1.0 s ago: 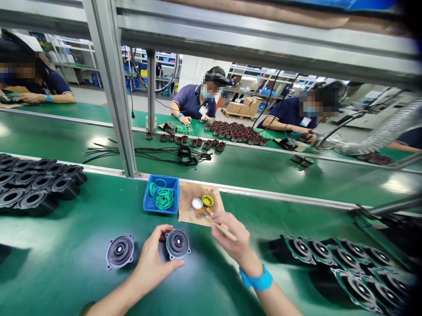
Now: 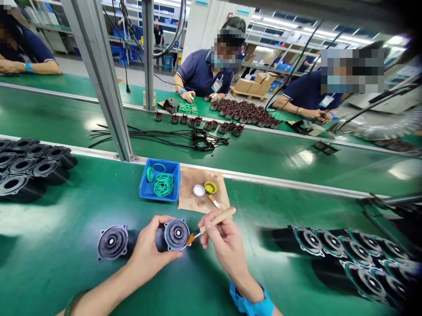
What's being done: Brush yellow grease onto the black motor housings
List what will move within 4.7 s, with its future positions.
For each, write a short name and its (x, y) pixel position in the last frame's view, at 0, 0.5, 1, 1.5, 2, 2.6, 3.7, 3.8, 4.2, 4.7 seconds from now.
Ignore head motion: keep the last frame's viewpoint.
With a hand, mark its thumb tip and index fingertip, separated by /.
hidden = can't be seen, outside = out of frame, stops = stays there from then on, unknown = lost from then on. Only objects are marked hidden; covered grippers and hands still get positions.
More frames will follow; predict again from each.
wooden-handled brush with orange bristles: (211, 226) (215, 223) (219, 231) (212, 243) (198, 269) (210, 236) (181, 260) (179, 265) (221, 249) (235, 227)
black motor housing: (175, 235) (176, 242) (175, 245) (173, 244) (171, 241) (173, 244) (169, 237) (168, 237) (171, 235) (178, 253)
left hand: (179, 252)/(173, 224) (179, 260)/(175, 229) (174, 248)/(175, 235) (165, 243)/(175, 237) (164, 244)/(172, 233) (167, 244)/(173, 237) (175, 249)/(167, 230) (174, 249)/(167, 229) (176, 254)/(167, 224) (183, 282)/(176, 237)
right hand: (206, 220)/(206, 224) (208, 224)/(203, 223) (212, 230)/(210, 230) (203, 239)/(199, 243) (192, 268)/(187, 271) (204, 234)/(199, 239) (195, 276)/(185, 278) (190, 275)/(179, 280) (218, 246)/(208, 247) (236, 239)/(224, 234)

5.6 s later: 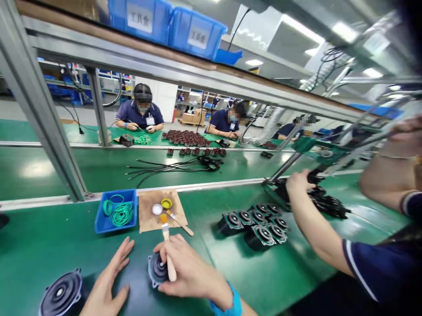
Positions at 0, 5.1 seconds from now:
left hand: (128, 281)/(128, 242) outside

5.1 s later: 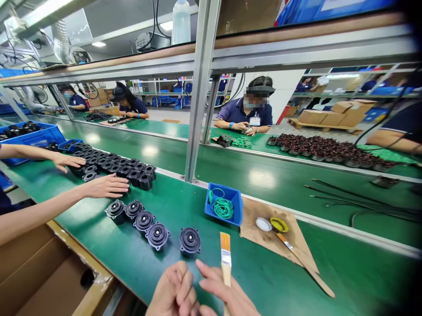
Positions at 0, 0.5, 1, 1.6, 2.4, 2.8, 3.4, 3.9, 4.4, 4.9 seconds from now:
wooden-handled brush with orange bristles: hidden (219, 284) (334, 270) (318, 225) (309, 228) (311, 232) (320, 234) (330, 233) (325, 238) (334, 233)
black motor housing: (190, 241) (190, 241) (191, 244) (213, 242) stops
left hand: (172, 272)/(180, 291) (168, 280)/(198, 304) (193, 260)/(195, 236) (212, 251)/(212, 225) (213, 251)/(211, 229) (211, 252)/(211, 228) (212, 251)/(211, 228) (210, 249)/(211, 227) (208, 250)/(210, 227) (209, 256)/(210, 226)

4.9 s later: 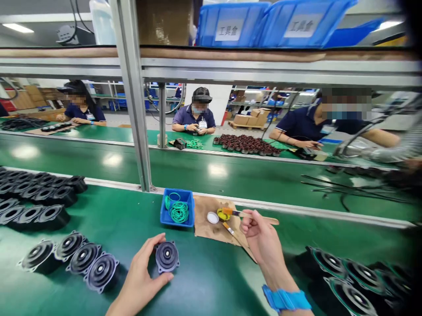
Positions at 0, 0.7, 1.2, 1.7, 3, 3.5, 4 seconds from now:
wooden-handled brush with orange bristles: (249, 216) (218, 227) (179, 201) (187, 209) (194, 256) (200, 265) (200, 284)
black motor housing: (167, 257) (167, 256) (176, 268) (175, 268) (175, 270) (176, 268) (176, 266)
green rubber O-ring: hidden hidden hidden (180, 213) (174, 270) stops
left hand: (164, 272)/(164, 238) (170, 277)/(166, 245) (174, 299)/(173, 251) (177, 300)/(175, 253) (180, 299)/(173, 256) (171, 282)/(165, 276) (167, 280)/(173, 275)
right hand: (251, 211)/(242, 213) (216, 227)/(209, 228) (174, 205)/(176, 210) (183, 211)/(183, 221) (179, 286)/(189, 271) (185, 285)/(193, 283) (190, 287)/(184, 292)

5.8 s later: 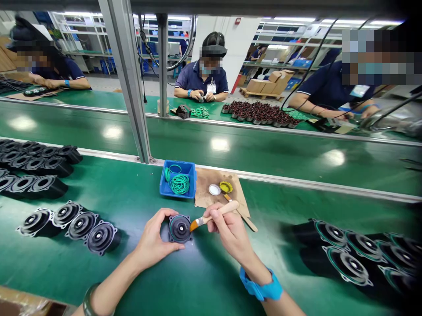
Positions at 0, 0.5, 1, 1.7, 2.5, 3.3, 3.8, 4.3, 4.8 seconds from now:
wooden-handled brush with orange bristles: (214, 216) (223, 219) (215, 221) (195, 267) (214, 221) (291, 226) (268, 201) (177, 173) (189, 215)
black motor housing: (179, 229) (179, 232) (179, 232) (173, 226) (182, 241) (266, 228) (299, 230) stops
black motor housing: (103, 237) (103, 237) (103, 237) (103, 237) (103, 237) (103, 237) (130, 245) (158, 254) (162, 251)
green rubber O-ring: (179, 229) (180, 232) (181, 234) (177, 226) (181, 240) (245, 235) (304, 229) stops
left hand: (183, 246)/(177, 218) (184, 241)/(179, 223) (177, 234)/(180, 224) (175, 233)/(173, 218) (185, 267)/(183, 226) unknown
right hand: (212, 210)/(207, 228) (216, 212)/(208, 225) (207, 217)/(199, 228) (189, 265)/(184, 268) (205, 225)/(204, 229) (257, 231)/(273, 233) (250, 202)/(256, 205) (172, 180)/(175, 182) (174, 220)/(184, 222)

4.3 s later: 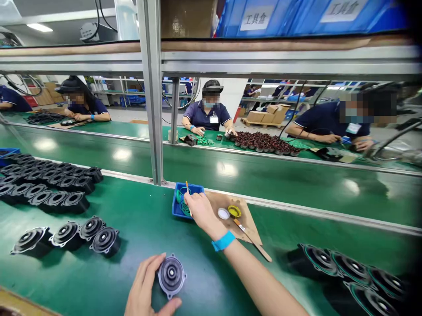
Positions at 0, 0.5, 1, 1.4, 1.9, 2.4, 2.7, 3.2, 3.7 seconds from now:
wooden-handled brush with orange bristles: (189, 195) (203, 232) (194, 263) (203, 286) (217, 274) (212, 266) (209, 262) (201, 252) (203, 258)
black motor housing: (171, 275) (176, 273) (175, 273) (177, 272) (177, 272) (177, 273) (176, 273) (179, 281) (173, 279)
green rubber O-ring: hidden (181, 255) (176, 272) (177, 272) (177, 271) (177, 272) (177, 272) (180, 281) (177, 281)
left hand: (174, 290)/(163, 257) (173, 288)/(163, 251) (178, 294)/(172, 261) (174, 287)/(172, 283) (173, 286)/(171, 281) (183, 288)/(171, 260) (184, 289)/(171, 260) (189, 301)/(173, 265) (165, 282)/(166, 269)
right hand: (184, 201)/(186, 203) (189, 237)/(199, 239) (180, 283)/(191, 277) (190, 288)/(193, 298) (204, 276)/(206, 283) (210, 258)/(204, 278) (204, 254)/(202, 279) (199, 249)/(200, 275) (198, 254)/(196, 281)

